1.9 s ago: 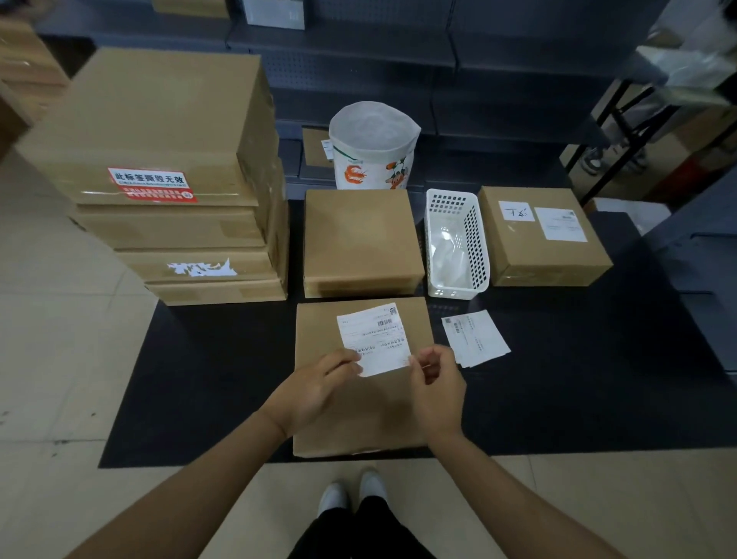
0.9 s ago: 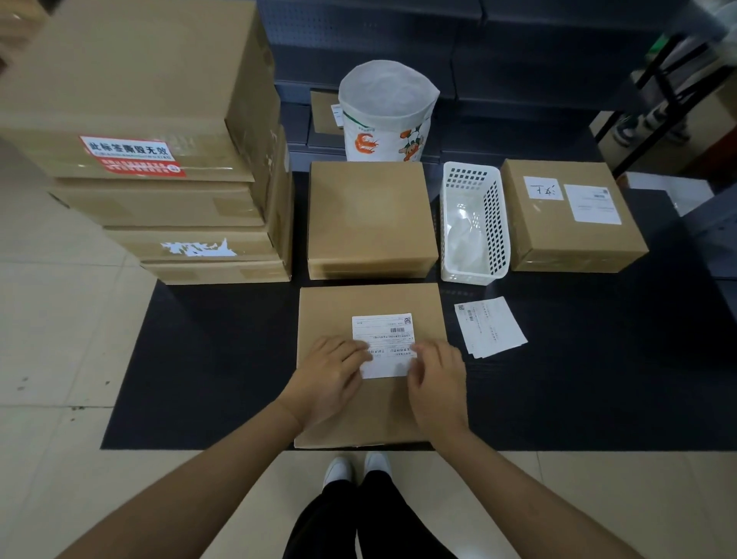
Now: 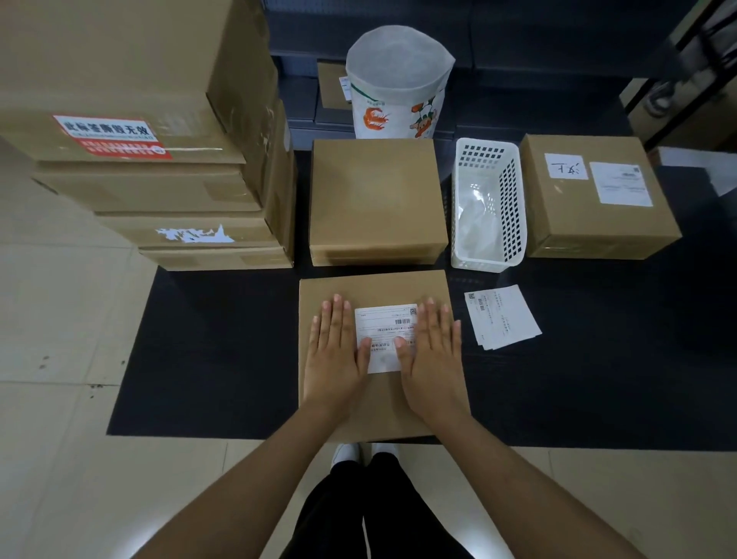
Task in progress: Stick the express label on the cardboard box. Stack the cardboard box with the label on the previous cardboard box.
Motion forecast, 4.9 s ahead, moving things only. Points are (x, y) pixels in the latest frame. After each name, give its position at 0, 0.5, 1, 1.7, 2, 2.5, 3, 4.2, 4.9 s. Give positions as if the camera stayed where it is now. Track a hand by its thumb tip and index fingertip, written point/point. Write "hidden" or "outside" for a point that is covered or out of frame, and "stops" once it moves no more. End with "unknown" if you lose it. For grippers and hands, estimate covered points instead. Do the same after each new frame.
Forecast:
brown cardboard box with torn red sticker: (380, 355) (380, 355) (380, 355) (380, 355) (380, 355) (380, 355) (373, 349) (647, 298) (640, 150)
white express label: (386, 338) (387, 341) (387, 341) (387, 341) (387, 341) (387, 341) (384, 334) (687, 278) (672, 119)
left hand: (365, 337)/(341, 299) (362, 363)/(344, 326) (384, 397)/(375, 355) (371, 392)/(354, 350) (361, 384)/(334, 338) (309, 392)/(287, 373) (312, 393)/(292, 373) (623, 331)/(594, 309) (626, 147)/(592, 146)
right hand: (402, 336)/(422, 302) (407, 360)/(424, 319) (387, 402)/(393, 353) (378, 366)/(399, 320) (387, 364)/(411, 315) (447, 385)/(466, 381) (437, 380)/(448, 373) outside outside/(726, 171)

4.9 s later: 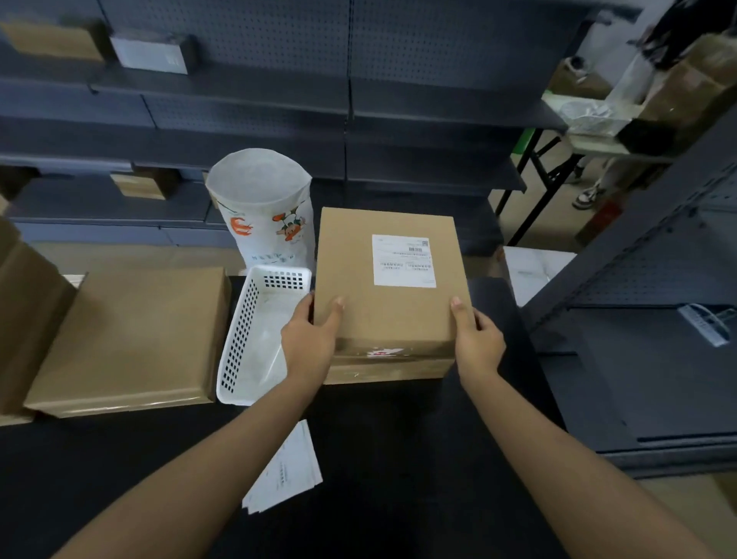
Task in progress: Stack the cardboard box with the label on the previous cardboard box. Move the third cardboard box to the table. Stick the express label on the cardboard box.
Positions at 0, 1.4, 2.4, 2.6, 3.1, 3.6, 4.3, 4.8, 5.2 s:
plain flat cardboard box: (136, 339) (136, 339) (130, 337) (142, 335) (145, 341) (108, 392) (73, 530) (66, 534) (66, 534)
left hand: (338, 297)/(326, 288) (162, 344)/(156, 322) (55, 356)/(53, 333) (57, 352)/(33, 336) (55, 362)/(54, 361) outside/(2, 418) outside outside/(1, 516) (116, 511)/(135, 455)
right hand: (460, 300)/(460, 306) (227, 349)/(236, 320) (145, 350)/(184, 333) (168, 346)/(200, 339) (170, 357)/(219, 344) (139, 418)/(192, 398) outside/(182, 534) outside/(144, 519) (209, 523)/(230, 473)

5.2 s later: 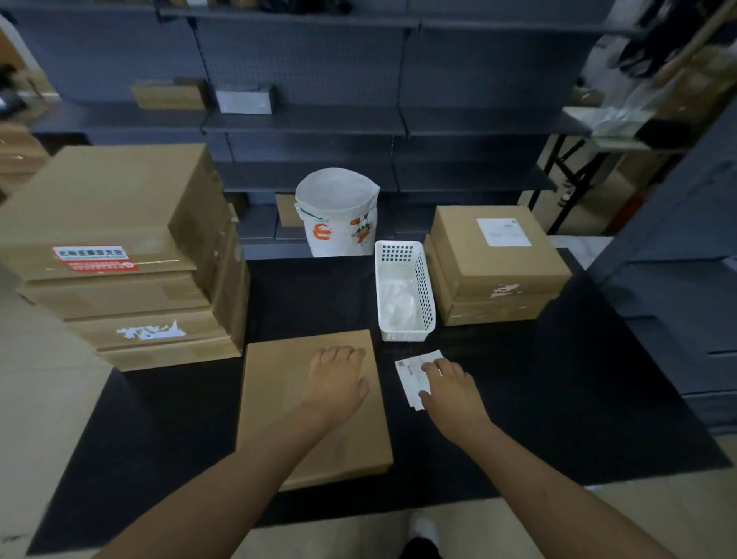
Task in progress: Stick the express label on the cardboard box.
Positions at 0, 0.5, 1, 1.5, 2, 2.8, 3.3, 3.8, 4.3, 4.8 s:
white express label: (420, 377) (420, 377) (423, 376) (426, 374) (414, 341) (288, 361) (282, 355) (286, 357) (285, 363) (294, 359)
left hand: (366, 371)/(363, 343) (415, 347)/(405, 332) (407, 346)/(402, 343) (403, 351)/(401, 351) (390, 321)/(391, 317) (260, 344)/(264, 343) (285, 358)/(291, 353) (285, 361)/(293, 356) (285, 366)/(290, 364) (262, 357)/(266, 356)
right hand: (418, 387)/(422, 359) (428, 378)/(428, 351) (424, 383)/(428, 348) (426, 382)/(423, 358) (414, 342)/(413, 310) (322, 350)/(316, 361) (295, 359)/(287, 369) (293, 366)/(287, 369) (290, 365)/(286, 376) (324, 367)/(317, 370)

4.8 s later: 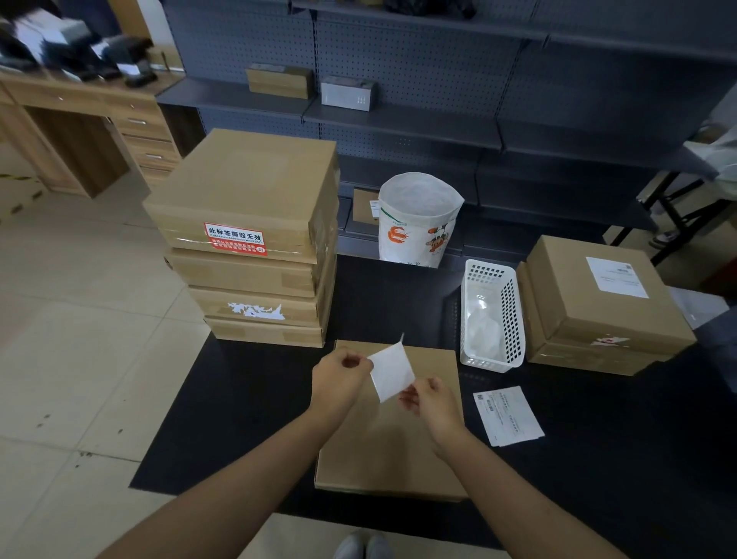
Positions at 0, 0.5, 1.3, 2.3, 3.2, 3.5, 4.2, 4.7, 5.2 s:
white express label: (389, 369) (374, 344) (447, 296) (439, 335) (399, 401) (396, 405) stops
translucent label backing paper: (397, 377) (419, 395) (495, 329) (487, 334) stops
left hand: (365, 362)/(368, 361) (352, 301)/(360, 311) (428, 276)/(442, 280) (440, 315)/(448, 320) (367, 422)/(382, 418) (367, 425)/(378, 421) (373, 412)/(383, 396) (392, 413)/(382, 378) (395, 442)/(387, 396)
right hand: (415, 383)/(408, 384) (445, 402)/(431, 407) (503, 336)/(499, 341) (443, 317)/(442, 348) (425, 409)/(427, 428) (422, 409)/(425, 422) (414, 405)/(421, 396) (393, 410)/(410, 374) (389, 440)/(396, 403)

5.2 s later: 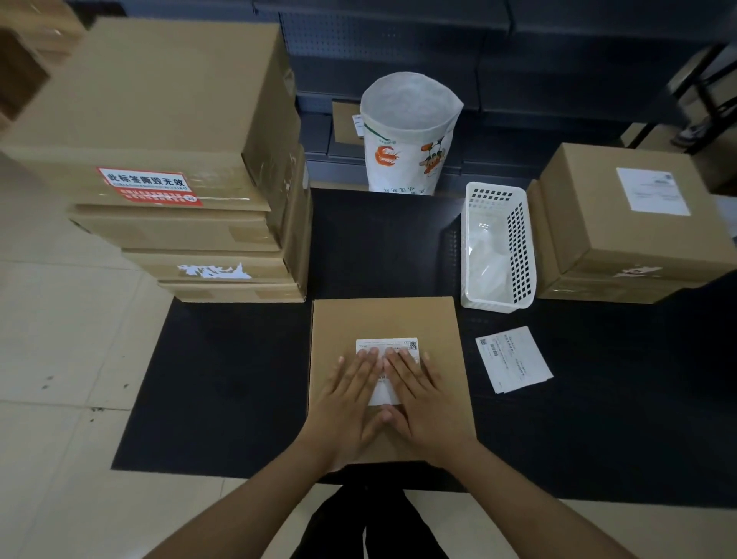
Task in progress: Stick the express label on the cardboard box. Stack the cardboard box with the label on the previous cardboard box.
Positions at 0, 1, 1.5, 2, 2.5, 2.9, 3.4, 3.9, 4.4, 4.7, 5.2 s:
plain flat cardboard box: (389, 378) (389, 378) (389, 378) (387, 381) (385, 375) (465, 385) (624, 421) (675, 345) (705, 177) (657, 179) (655, 178)
white express label: (387, 370) (388, 375) (388, 375) (388, 375) (386, 370) (473, 381) (654, 423) (715, 343) outside (688, 158) (687, 156)
left hand: (389, 409)/(377, 358) (375, 424)/(347, 385) (376, 427)/(349, 386) (337, 404)/(313, 389) (328, 398)/(303, 381) (417, 409)/(385, 386) (609, 461)/(551, 433) (661, 373)/(596, 346) (715, 163)/(644, 157) (660, 163)/(620, 168) (656, 161)/(612, 166)
right hand: (383, 404)/(389, 361) (402, 407)/(426, 366) (401, 408)/(424, 366) (447, 399)/(458, 404) (447, 399)/(460, 404) (551, 419)/(548, 424) outside outside outside outside outside

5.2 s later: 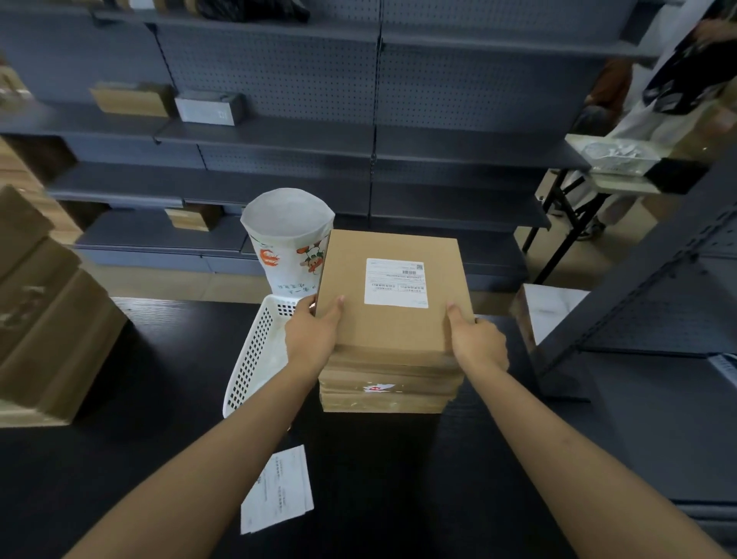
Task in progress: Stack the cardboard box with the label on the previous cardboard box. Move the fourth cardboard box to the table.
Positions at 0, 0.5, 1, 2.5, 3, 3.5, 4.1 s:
cardboard box with red and white warning sticker: (16, 231) (16, 231) (16, 231) (31, 259) (98, 289) (130, 381) (114, 495)
left hand: (340, 292)/(325, 293) (277, 306)/(261, 291) (9, 410)/(21, 378) outside outside outside outside
right hand: (454, 300)/(463, 327) (383, 287)/(403, 277) (82, 410)/(112, 369) outside (7, 310)/(65, 322) (112, 419)/(149, 415) (125, 538)/(170, 521)

